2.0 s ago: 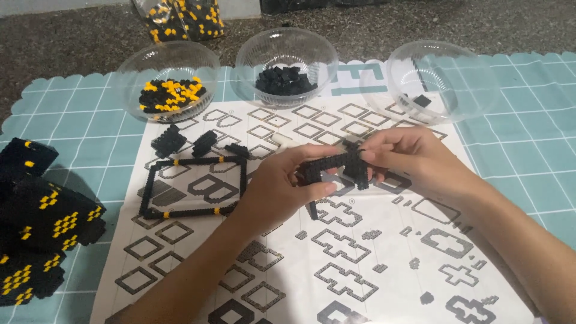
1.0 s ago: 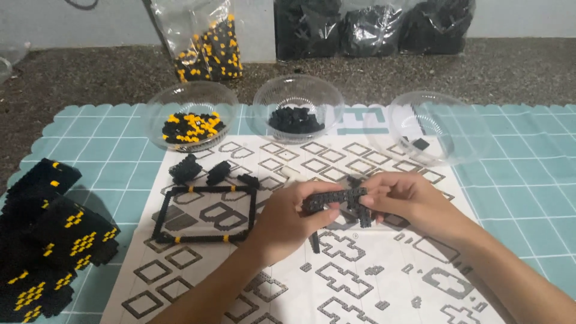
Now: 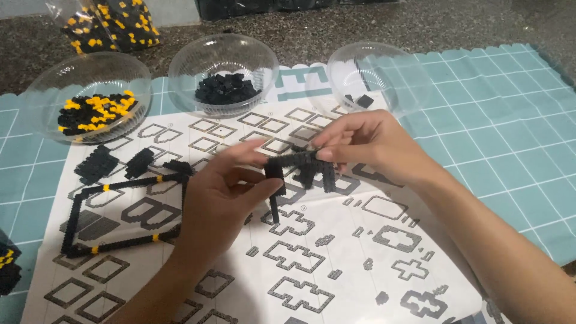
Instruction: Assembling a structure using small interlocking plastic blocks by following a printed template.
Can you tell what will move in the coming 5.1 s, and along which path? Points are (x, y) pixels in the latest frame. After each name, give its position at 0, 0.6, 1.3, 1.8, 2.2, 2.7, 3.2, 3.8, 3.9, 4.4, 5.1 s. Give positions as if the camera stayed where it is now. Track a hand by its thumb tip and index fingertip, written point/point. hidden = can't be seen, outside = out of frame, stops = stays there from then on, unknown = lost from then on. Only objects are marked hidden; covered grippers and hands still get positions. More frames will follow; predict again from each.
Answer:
left hand: (275, 185)/(266, 164) (279, 189)/(261, 144) (280, 192)/(264, 139) (281, 192)/(270, 146) (269, 187)/(264, 143) (272, 189)/(266, 145) (269, 189)/(267, 148) (270, 189)/(268, 149) (269, 188)/(267, 148) (270, 188)/(266, 148) (267, 182)/(262, 168)
right hand: (321, 155)/(315, 147) (329, 157)/(320, 145) (337, 166)/(322, 139) (341, 170)/(321, 140) (340, 172)/(319, 142) (340, 171)/(316, 145) (342, 166)/(324, 147) (344, 173)/(321, 141) (344, 173)/(321, 141) (344, 173)/(321, 142) (339, 159)/(315, 138)

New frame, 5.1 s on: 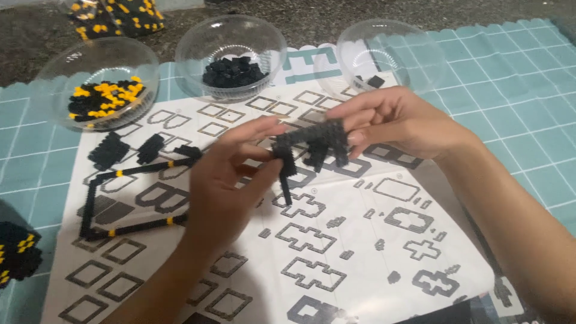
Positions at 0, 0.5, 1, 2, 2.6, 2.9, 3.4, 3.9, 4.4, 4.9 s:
black U-shaped block assembly: (309, 140) (307, 138) (308, 134) (310, 135) (301, 124) (296, 121) stops
small black stepped block plate: (316, 154) (316, 154) (316, 154) (316, 154) (316, 154) (318, 147) (329, 154) (323, 151) (323, 153) (316, 163)
left hand: (279, 163)/(274, 148) (277, 160)/(269, 123) (277, 159)/(274, 124) (279, 161)/(277, 130) (275, 155)/(266, 115) (274, 153)/(261, 114) (274, 152)/(266, 117) (274, 156)/(264, 121) (274, 154)/(263, 117) (278, 156)/(273, 133)
right hand: (350, 140)/(326, 119) (351, 159)/(343, 150) (357, 168)/(337, 151) (348, 149)/(334, 149) (343, 106)/(329, 124) (316, 166)/(307, 126) (322, 155)/(322, 139) (330, 136)/(318, 129) (333, 141)/(313, 129) (328, 156)/(302, 137)

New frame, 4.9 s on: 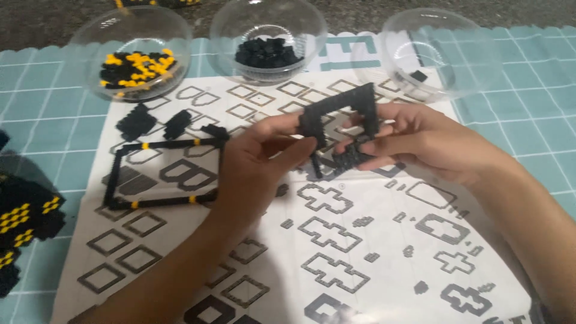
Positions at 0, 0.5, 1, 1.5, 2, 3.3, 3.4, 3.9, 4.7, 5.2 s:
black U-shaped block assembly: (337, 109) (336, 106) (326, 101) (331, 101) (327, 100) (327, 97) (330, 98) (329, 97) (319, 81) (323, 90)
left hand: (312, 145)/(309, 121) (310, 146)/(308, 135) (304, 139)/(300, 131) (303, 137)/(306, 129) (302, 139)/(294, 111) (303, 140)/(294, 110) (305, 140)/(293, 110) (304, 138)/(297, 109) (293, 127)/(281, 96) (297, 130)/(286, 100)
right hand: (363, 151)/(336, 128) (365, 155)/(338, 137) (366, 158)/(339, 138) (367, 158)/(338, 141) (372, 177)/(340, 143) (373, 179)/(341, 151) (374, 183)/(342, 157) (372, 179)/(339, 152) (356, 192)/(338, 161) (339, 195)/(321, 159)

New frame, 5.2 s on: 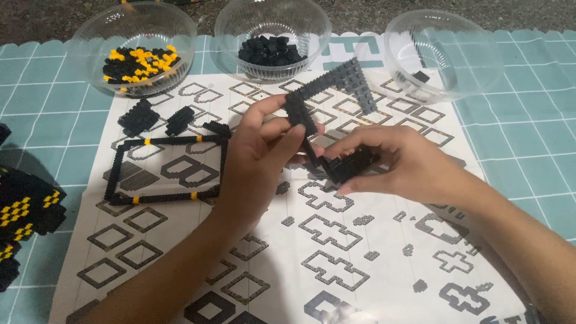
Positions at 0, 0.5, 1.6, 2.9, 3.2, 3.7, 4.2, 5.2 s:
black U-shaped block assembly: (328, 88) (311, 73) (324, 82) (325, 82) (320, 76) (318, 69) (320, 72) (318, 67)
small black stepped block plate: (348, 166) (334, 157) (338, 140) (334, 145) (335, 150) (333, 154) (332, 152) (333, 163)
left hand: (301, 128)/(290, 98) (287, 115)/(280, 88) (296, 121)/(309, 133) (297, 120)/(302, 130) (292, 115)/(302, 126) (290, 112)/(302, 119) (293, 112)/(301, 131) (292, 110)/(294, 87)
right hand: (342, 193)/(324, 157) (335, 186)/(322, 144) (352, 148)/(324, 137) (349, 154)/(321, 138) (350, 155)/(324, 147) (349, 159)/(326, 157) (350, 156)/(351, 169) (340, 190)/(311, 142)

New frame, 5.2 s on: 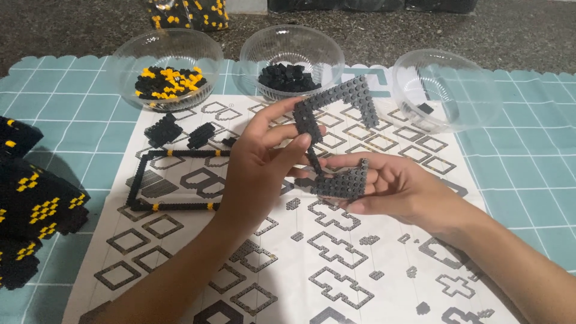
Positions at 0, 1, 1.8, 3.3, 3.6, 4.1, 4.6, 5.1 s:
black U-shaped block assembly: (334, 98) (331, 92) (328, 89) (342, 108) (342, 107) (342, 108) (341, 106) (344, 110)
small black stepped block plate: (342, 184) (352, 168) (362, 151) (351, 173) (349, 174) (350, 176) (351, 180) (349, 181)
left hand: (309, 135)/(310, 114) (303, 134)/(296, 95) (303, 133)/(294, 95) (318, 144)/(316, 170) (316, 143)/(323, 152) (316, 142)/(317, 165) (316, 144)/(308, 106) (317, 146)/(317, 166)
right hand: (348, 209)/(322, 163) (360, 188)/(354, 166) (367, 169)/(377, 138) (347, 192)/(371, 178) (347, 193)/(372, 177) (344, 198)/(369, 182) (339, 202)/(340, 182) (339, 204)/(338, 183)

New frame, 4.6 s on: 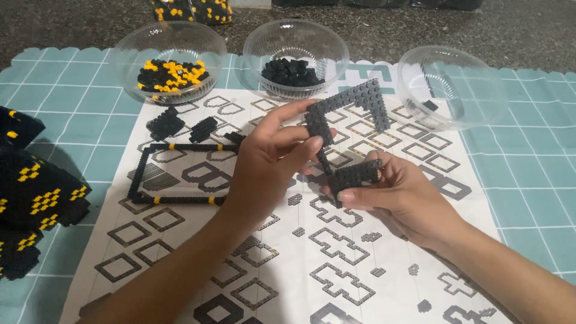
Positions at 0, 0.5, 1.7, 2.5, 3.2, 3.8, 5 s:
black U-shaped block assembly: (346, 102) (349, 106) (332, 161) (342, 159) stops
small black stepped block plate: (355, 176) (353, 177) (354, 203) (364, 196) (386, 230) stops
left hand: (320, 138)/(313, 101) (321, 141)/(321, 161) (341, 166)/(342, 156) (353, 214)/(361, 183) (365, 259)/(367, 236) (366, 254)/(370, 233) (367, 249)/(374, 233)
right hand: (342, 198)/(343, 179) (342, 200)/(341, 179) (373, 205)/(353, 183) (391, 176)/(375, 172) (421, 207)/(403, 205) (423, 212)/(403, 210) (420, 213)/(398, 209)

